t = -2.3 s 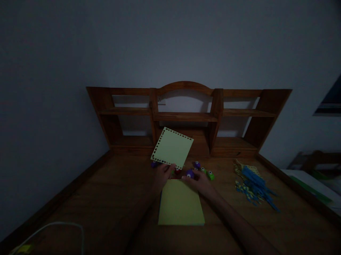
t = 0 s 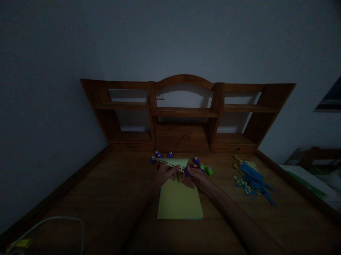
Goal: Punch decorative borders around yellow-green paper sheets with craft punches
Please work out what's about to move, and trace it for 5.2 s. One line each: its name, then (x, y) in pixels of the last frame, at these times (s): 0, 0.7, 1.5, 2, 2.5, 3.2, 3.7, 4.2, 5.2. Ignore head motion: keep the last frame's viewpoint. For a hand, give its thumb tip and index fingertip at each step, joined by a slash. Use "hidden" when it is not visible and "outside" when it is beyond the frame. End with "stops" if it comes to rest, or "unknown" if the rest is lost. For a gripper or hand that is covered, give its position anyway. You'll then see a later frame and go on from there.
purple craft punch: (187, 171) (187, 175) (187, 177) (188, 178) (187, 176) (188, 176) (187, 175) (185, 177) (185, 173)
left hand: (179, 166)/(178, 174) (181, 170)/(179, 177) (182, 173)/(179, 179) (183, 175)/(179, 182) (179, 169)/(177, 179) (177, 166)/(173, 176) (177, 168)/(173, 176) (177, 168)/(171, 177) (177, 165)/(173, 176)

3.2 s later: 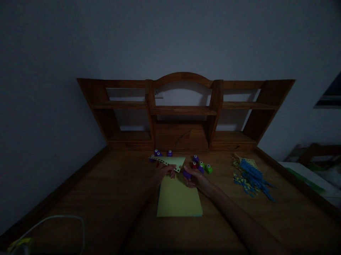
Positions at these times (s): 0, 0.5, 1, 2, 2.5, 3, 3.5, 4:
right hand: (186, 167)/(188, 180) (186, 167)/(187, 179) (184, 168)/(183, 180) stops

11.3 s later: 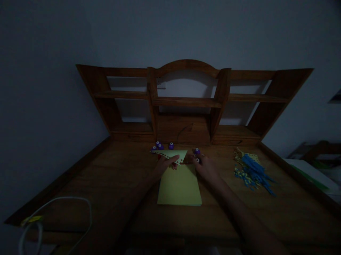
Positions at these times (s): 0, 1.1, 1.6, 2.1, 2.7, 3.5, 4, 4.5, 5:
yellow-green sheet with punched border: (173, 155) (169, 149) (180, 141) (171, 135) (170, 135) (171, 135) (171, 135) (171, 136) (173, 137)
green craft punch: hidden hidden hidden hidden hidden (203, 151) (197, 150) (191, 153) (190, 153)
left hand: (178, 156)/(176, 167) (174, 153)/(173, 160) (178, 154)/(178, 158) (176, 154)/(178, 152) (177, 155)/(178, 150) (177, 154)/(178, 152) (176, 154)/(178, 152) (176, 153)/(176, 154) (177, 153)/(177, 158)
right hand: (193, 158)/(192, 159) (202, 153)/(202, 153) (201, 155)/(203, 154) (201, 155)/(202, 156) (201, 154)/(203, 156) (206, 147)/(203, 150) (201, 149)/(197, 148) (194, 154)/(191, 151) (190, 158)/(190, 150)

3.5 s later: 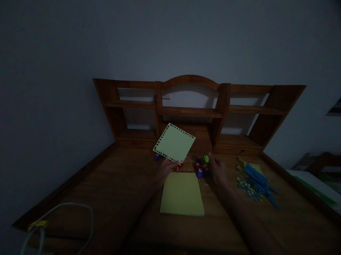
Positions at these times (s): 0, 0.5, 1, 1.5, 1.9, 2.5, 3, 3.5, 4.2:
yellow-green sheet with punched border: (174, 143) (174, 143) (174, 144) (176, 145) (177, 145) (179, 147) (183, 149) stops
green craft punch: (206, 159) (200, 158) (194, 161) (193, 162) (191, 165) (190, 166) (187, 169) stops
left hand: (180, 162)/(181, 160) (180, 162)/(181, 160) (180, 162)/(179, 162) (180, 161)/(180, 166) (181, 162)/(181, 164) (183, 163)/(180, 171) stops
right hand: (209, 156)/(205, 159) (203, 158)/(199, 157) (197, 162)/(194, 160) (193, 166)/(193, 159) (191, 170)/(192, 161) (190, 171)/(191, 163) (189, 171)/(189, 167) (189, 171)/(190, 170) (189, 171)/(188, 170)

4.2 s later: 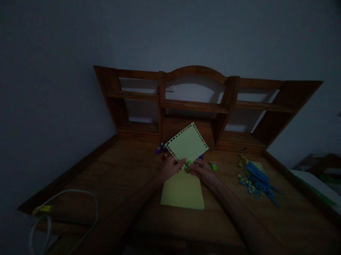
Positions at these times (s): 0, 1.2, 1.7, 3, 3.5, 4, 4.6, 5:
yellow-green sheet with punched border: (186, 145) (178, 140) (177, 141) (148, 137) (153, 136) (160, 137) (166, 140) (168, 140)
green craft punch: (189, 165) (188, 167) (189, 167) hidden hidden (186, 158) hidden hidden
green craft punch: hidden hidden hidden (173, 158) (172, 158) (191, 150) (193, 157) (191, 160)
left hand: (185, 160)/(182, 166) (181, 155)/(179, 159) (181, 154)/(178, 160) (159, 144)/(161, 154) (162, 144)/(165, 154) (172, 148)/(173, 153) (179, 154)/(176, 162) (180, 155)/(177, 162)
right hand: (190, 166)/(189, 165) (187, 170)/(187, 167) (188, 169)/(187, 168) (186, 158)/(184, 157) (174, 161)/(173, 155) (190, 152)/(193, 148) (192, 160)/(193, 153) (193, 159)/(190, 155)

